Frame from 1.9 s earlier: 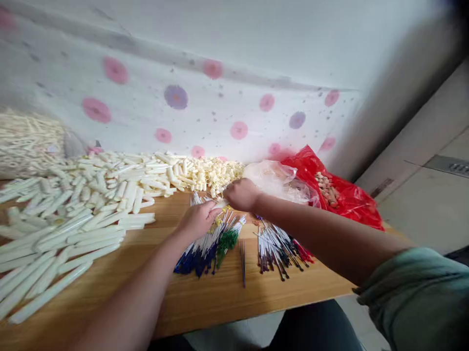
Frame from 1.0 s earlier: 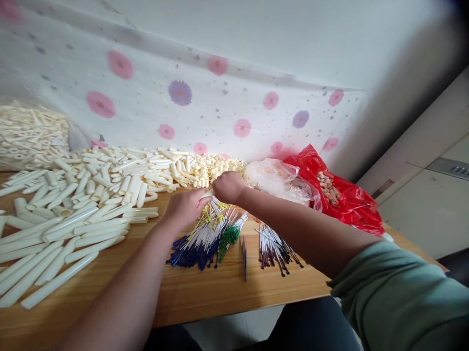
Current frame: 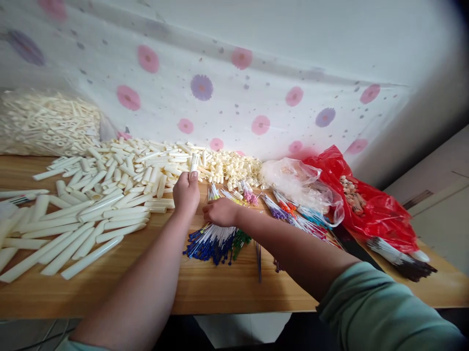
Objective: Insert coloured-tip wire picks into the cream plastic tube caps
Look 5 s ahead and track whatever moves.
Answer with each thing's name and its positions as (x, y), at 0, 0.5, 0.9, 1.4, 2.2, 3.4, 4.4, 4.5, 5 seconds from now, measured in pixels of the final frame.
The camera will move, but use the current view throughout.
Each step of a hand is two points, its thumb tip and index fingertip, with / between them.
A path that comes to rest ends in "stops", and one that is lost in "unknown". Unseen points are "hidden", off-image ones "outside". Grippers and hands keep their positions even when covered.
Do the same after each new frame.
cream slotted plastic tube: (194, 166) (200, 166) (213, 175) (241, 200) (241, 195) (247, 204) (239, 211) (241, 213) (246, 212)
yellow-tipped pick: hidden hidden hidden (264, 204) (253, 209) hidden (292, 212) (289, 211) (275, 208)
left hand: (194, 172)/(197, 180) (200, 174)/(201, 184) (224, 184)/(218, 190) (252, 215)/(246, 215) (254, 209)/(248, 209) (257, 225)/(248, 229) (249, 210)/(240, 215) (250, 212)/(240, 217) (254, 211)/(244, 215)
right hand: (209, 218)/(212, 221) (210, 217)/(211, 219) (230, 228)/(226, 231) (256, 211)/(261, 203) (256, 211)/(252, 204) (266, 229)/(258, 232) (302, 223)/(309, 215) (296, 221)/(301, 215) (281, 212)/(283, 212)

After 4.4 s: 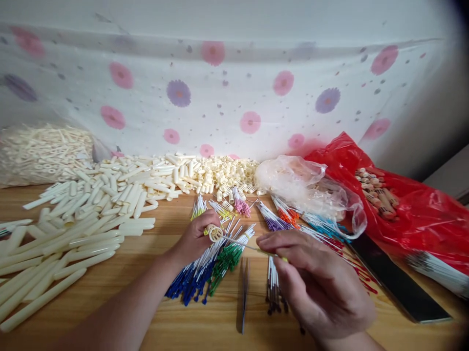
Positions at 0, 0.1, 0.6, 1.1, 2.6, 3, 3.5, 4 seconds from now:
cream slotted plastic tube: (214, 233) (217, 234) (223, 233) (227, 226) (193, 203) (193, 202) (196, 203) (198, 204)
yellow-tipped pick: (253, 249) (249, 247) (240, 236) (236, 227) hidden hidden hidden hidden
left hand: (226, 231)/(217, 238) (228, 233)/(217, 240) (230, 232)/(221, 237) (222, 228)/(227, 223) (201, 204)/(201, 209) (201, 205)/(201, 210) (204, 207)/(205, 212) (205, 207)/(207, 211)
right hand: (273, 264)/(272, 260) (264, 260)/(259, 260) (250, 242)/(248, 244) (245, 232)/(237, 229) (247, 210)/(248, 211) (243, 205)/(246, 200) (241, 204)/(243, 199) (237, 206)/(239, 201)

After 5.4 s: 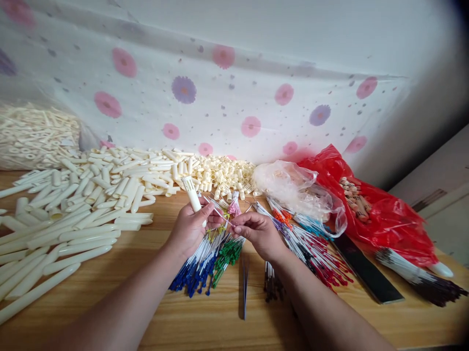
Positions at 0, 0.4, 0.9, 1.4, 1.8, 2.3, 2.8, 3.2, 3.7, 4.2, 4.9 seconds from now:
cream slotted plastic tube: (193, 195) (191, 195) (197, 198) (201, 200) (203, 201) (215, 217) (223, 231) (224, 231) (230, 221) (227, 220) (227, 217)
pink-tipped pick: (218, 214) (216, 212) (219, 213) (222, 214) (227, 221) (288, 215) (254, 235) (250, 232) (248, 220) hidden hidden
left hand: (218, 205)/(211, 206) (218, 207)/(210, 207) (222, 211)/(216, 211) (223, 213)/(220, 218) (224, 213)/(220, 217) (233, 222)/(227, 229) (235, 229)/(231, 236) (233, 226)/(230, 232) (230, 227)/(232, 219) (228, 224)/(226, 215) (226, 220)/(221, 211)
right hand: (234, 230)/(233, 224) (233, 231)/(231, 227) (234, 229)/(235, 227) (232, 231)/(230, 221) (230, 233)/(228, 220) (305, 219)/(306, 221) (268, 249)/(265, 251) (265, 237)/(264, 239) (257, 226)/(253, 223) (250, 224)/(244, 224) (245, 218)/(244, 219)

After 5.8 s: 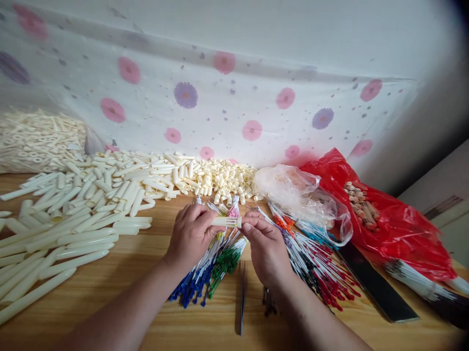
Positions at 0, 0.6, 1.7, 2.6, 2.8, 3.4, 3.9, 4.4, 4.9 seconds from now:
cream slotted plastic tube: (225, 222) (218, 209) (225, 235) (217, 222) (220, 228) (220, 239) (220, 239) (225, 241) (228, 231)
purple-tipped pick: hidden hidden (251, 243) (239, 234) (243, 235) (257, 256) (267, 264) (250, 253) hidden
left hand: (221, 223)/(218, 218) (216, 214)/(212, 218) (231, 236)/(229, 234) (236, 242)/(235, 248) (237, 239)/(238, 239) (236, 238)/(235, 239) (235, 236)/(234, 238) (236, 239)/(236, 238) (227, 234)/(231, 226)
right hand: (243, 225)/(240, 223) (279, 225)/(274, 224) (259, 243)/(251, 244) (243, 233)/(242, 228) (248, 233)/(249, 236) (275, 270)/(271, 275) (281, 280)/(278, 282) (255, 262)/(253, 260) (251, 242)/(246, 239)

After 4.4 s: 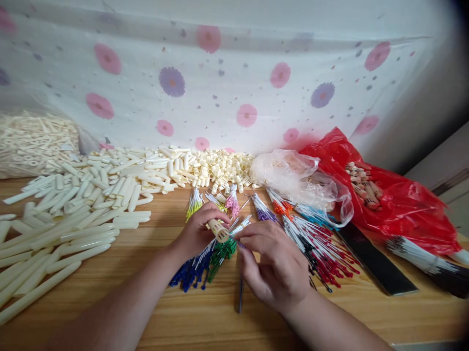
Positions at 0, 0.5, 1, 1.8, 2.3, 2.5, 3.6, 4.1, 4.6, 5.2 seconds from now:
cream slotted plastic tube: (218, 230) (220, 220) (224, 218) (218, 207) (219, 208) (218, 205) (180, 198) (190, 204) (215, 227) (221, 221)
orange-tipped pick: hidden hidden hidden hidden hidden (272, 201) (211, 212) (230, 224) (253, 248) (232, 222)
left hand: (230, 227)/(230, 226) (218, 223)/(224, 214) (219, 218)/(220, 211) (214, 210)/(213, 205) (215, 211)/(216, 205) (213, 210)/(214, 204) (210, 205)/(207, 209) (219, 216)/(216, 224) (226, 222)/(221, 231) (225, 228)/(228, 214)
right hand: (242, 248)/(236, 247) (242, 229)/(235, 226) (242, 220)/(239, 224) (302, 213)/(298, 216) (276, 207)/(279, 205) (270, 205)/(273, 206) (227, 228)/(220, 222) (226, 235)/(220, 229) (272, 259)/(268, 264) (241, 231)/(232, 225)

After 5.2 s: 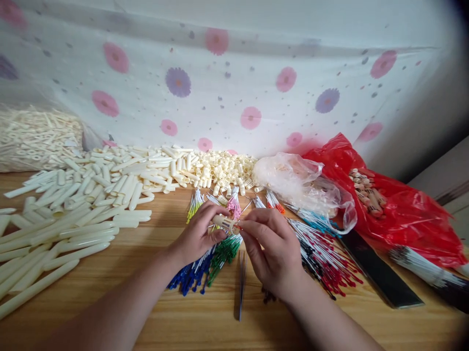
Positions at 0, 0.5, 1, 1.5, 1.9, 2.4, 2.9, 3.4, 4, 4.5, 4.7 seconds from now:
cream slotted plastic tube: (224, 223) (228, 220) (216, 201) (212, 200) (214, 201) (203, 211) (178, 194) (172, 195) (183, 200) (212, 215) (212, 213)
light-blue-tipped pick: hidden hidden hidden hidden hidden (240, 232) (214, 224) (215, 220) (229, 210) (231, 226) (229, 227)
left hand: (228, 231)/(231, 217) (223, 224)/(223, 210) (207, 207)/(209, 203) (207, 204)/(208, 201) (209, 205)/(208, 201) (224, 223)/(221, 220) (210, 202)/(206, 208) (204, 199)/(201, 203) (215, 209)/(212, 211) (230, 227)/(226, 234) (233, 228)/(228, 235)
right hand: (245, 235)/(237, 229) (245, 222)/(244, 227) (300, 195)/(291, 193) (314, 216)/(316, 214) (311, 213)/(313, 214) (234, 216)/(239, 219) (224, 234)/(229, 242) (220, 240)/(218, 236) (248, 213)/(243, 211) (244, 212)/(240, 218) (236, 217)/(232, 223)

